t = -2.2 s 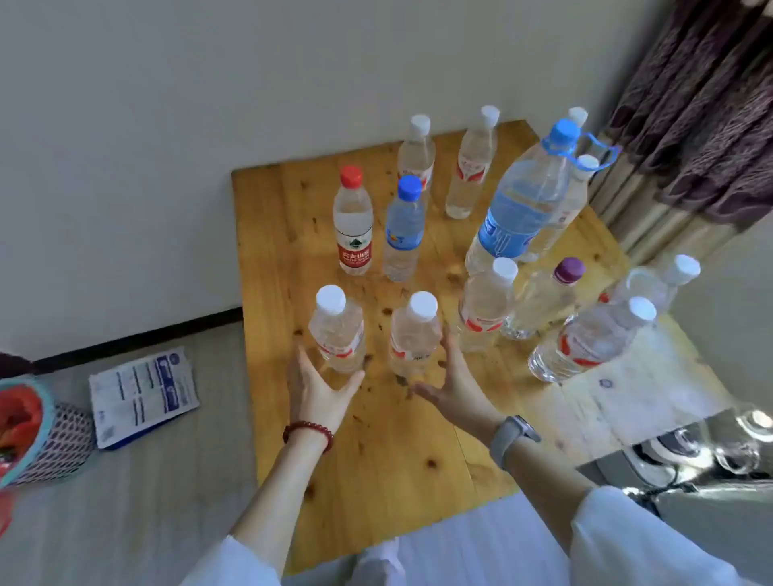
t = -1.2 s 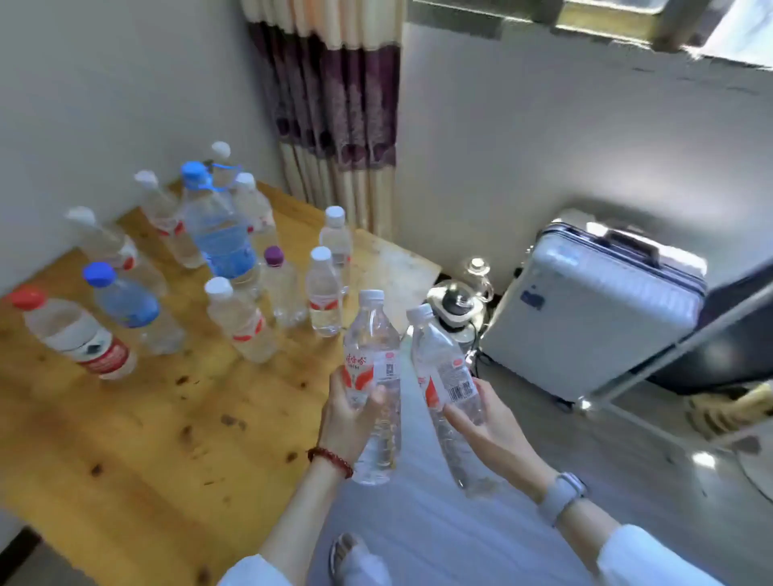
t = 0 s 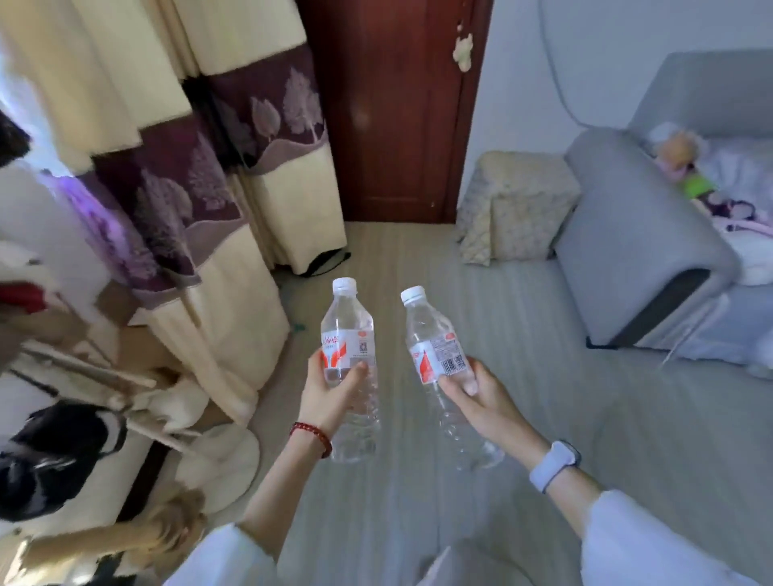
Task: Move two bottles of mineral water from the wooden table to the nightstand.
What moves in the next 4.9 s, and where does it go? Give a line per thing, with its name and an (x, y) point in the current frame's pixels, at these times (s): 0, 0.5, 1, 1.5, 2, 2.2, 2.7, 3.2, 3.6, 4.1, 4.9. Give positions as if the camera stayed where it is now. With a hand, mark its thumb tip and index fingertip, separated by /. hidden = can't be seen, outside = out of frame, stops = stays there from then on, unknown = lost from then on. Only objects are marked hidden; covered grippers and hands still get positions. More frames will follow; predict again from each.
white-capped water bottle with red and white label: (349, 366) (485, 175) (490, 108) (505, 110) (499, 133) stops
white-capped water bottle with red and white label: (444, 375) (543, 195) (533, 116) (535, 118) (517, 132) stops
left hand: (361, 365)/(340, 351) (495, 176)/(481, 175) (497, 105)/(485, 107) (513, 113)/(500, 108) (501, 140)/(493, 131) (499, 139)/(493, 129) (495, 141)/(490, 132) (497, 120)/(486, 117) (462, 122)/(452, 127) (453, 234)/(441, 249) unknown
right hand: (437, 381)/(442, 369) (537, 192)/(539, 196) (530, 114)/(531, 116) (528, 119)/(535, 118) (512, 138)/(516, 130) (508, 138)/(513, 128) (507, 138)/(513, 132) (515, 119)/(513, 123) (477, 111)/(476, 114) (433, 203)/(425, 214) unknown

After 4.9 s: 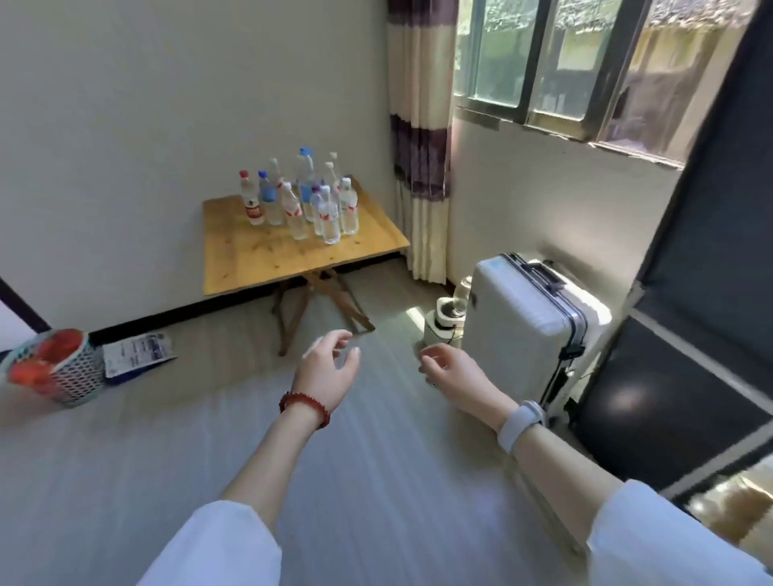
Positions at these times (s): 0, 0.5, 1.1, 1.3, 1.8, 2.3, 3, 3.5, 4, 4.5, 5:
white-capped water bottle with red and white label: (294, 211) (294, 211) (294, 211) (294, 211) (303, 211) (371, 227) outside hidden hidden hidden hidden
white-capped water bottle with red and white label: (329, 216) (329, 216) (329, 216) (329, 216) (331, 217) (382, 240) outside hidden hidden hidden hidden
left hand: (351, 347)/(349, 337) (271, 248)/(271, 245) (298, 223)/(279, 221) (300, 220)/(279, 216) (308, 222)/(300, 213) (369, 236)/(372, 227) outside unknown
right hand: (418, 353)/(413, 354) (324, 239)/(326, 238) (322, 222)/(339, 214) (324, 222)/(335, 213) (323, 220)/(336, 217) (370, 236)/(383, 246) outside unknown

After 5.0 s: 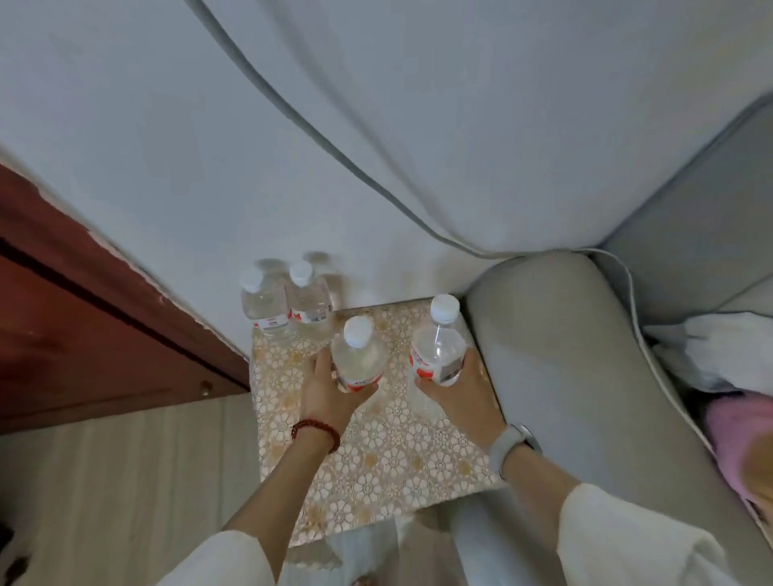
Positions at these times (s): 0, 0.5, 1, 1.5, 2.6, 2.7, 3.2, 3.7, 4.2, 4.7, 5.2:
white-capped water bottle with red and white label: (359, 355) (374, 312) (374, 298) (359, 282) hidden hidden hidden hidden hidden hidden hidden
white-capped water bottle with red and white label: (437, 348) (420, 312) (413, 298) (396, 282) hidden hidden hidden hidden hidden hidden hidden
left hand: (378, 384)/(342, 344) (388, 331)/(350, 292) (386, 320)/(361, 278) (362, 305)/(346, 262) unknown
right hand: (413, 373)/(444, 341) (405, 336)/(429, 302) (391, 315)/(415, 288) (384, 298)/(400, 279) unknown

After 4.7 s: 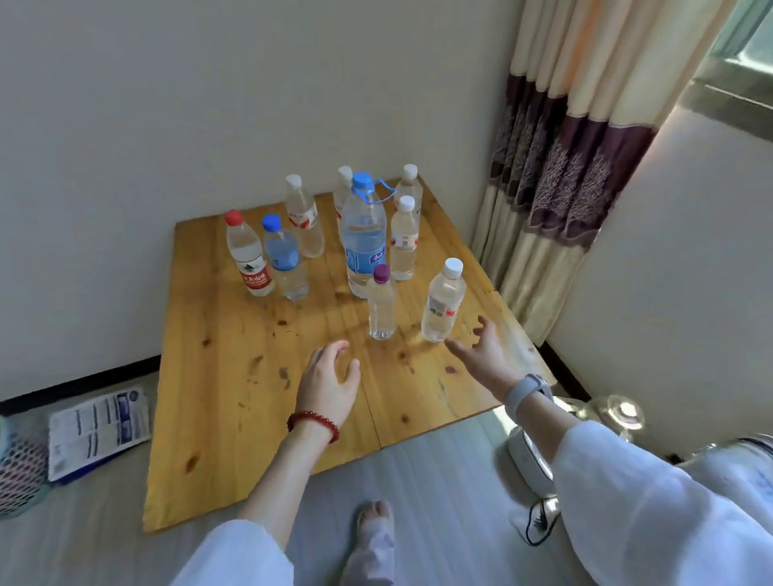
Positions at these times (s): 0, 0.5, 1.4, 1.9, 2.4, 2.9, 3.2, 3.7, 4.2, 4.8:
white-capped water bottle with red and white label: (403, 239) (403, 239) (441, 233) (527, 285) outside hidden hidden hidden hidden hidden
white-capped water bottle with red and white label: (443, 301) (454, 288) (500, 248) (585, 339) outside hidden hidden hidden hidden hidden
left hand: (353, 355)/(349, 340) (423, 246)/(414, 226) (456, 236)/(429, 234) (538, 269)/(528, 266) outside unknown
right hand: (443, 336)/(479, 312) (441, 285)/(465, 275) (489, 243)/(506, 236) (583, 314)/(612, 316) outside unknown

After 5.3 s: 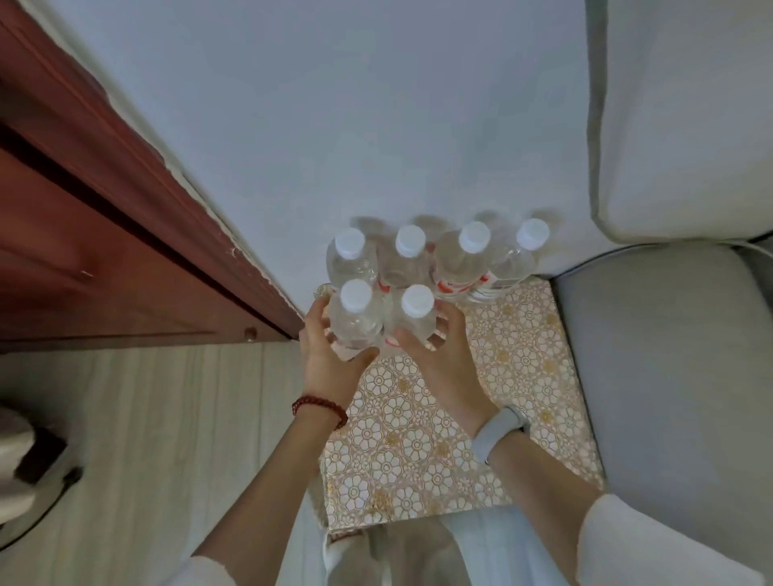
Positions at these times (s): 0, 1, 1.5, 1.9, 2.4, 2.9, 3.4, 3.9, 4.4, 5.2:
left hand: (376, 350)/(328, 296) (333, 393)/(286, 351) unknown
right hand: (392, 331)/(425, 298) (399, 388)/(412, 357) unknown

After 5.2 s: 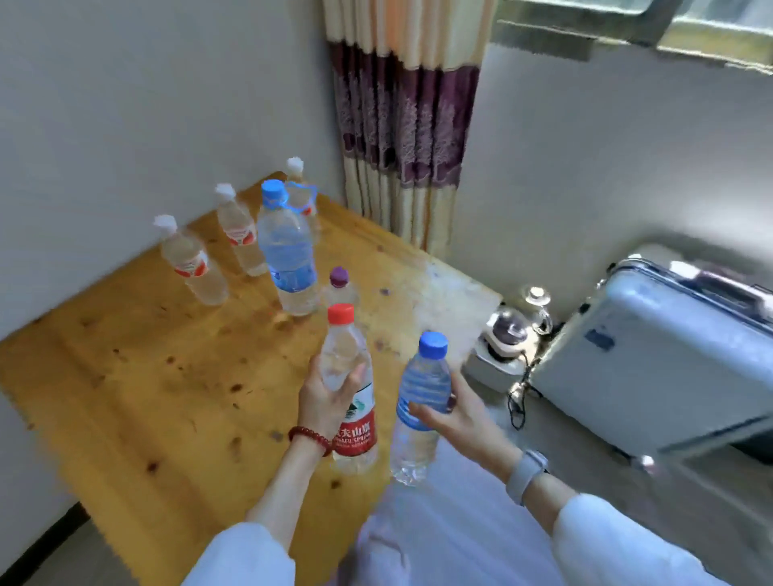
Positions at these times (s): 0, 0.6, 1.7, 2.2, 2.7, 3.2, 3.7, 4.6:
red-capped water bottle: (348, 387) outside hidden hidden hidden hidden hidden hidden
small blue-capped water bottle: (420, 407) outside hidden hidden hidden hidden hidden hidden
left hand: (368, 368)/(355, 362) outside unknown
right hand: (412, 410)/(425, 385) outside unknown

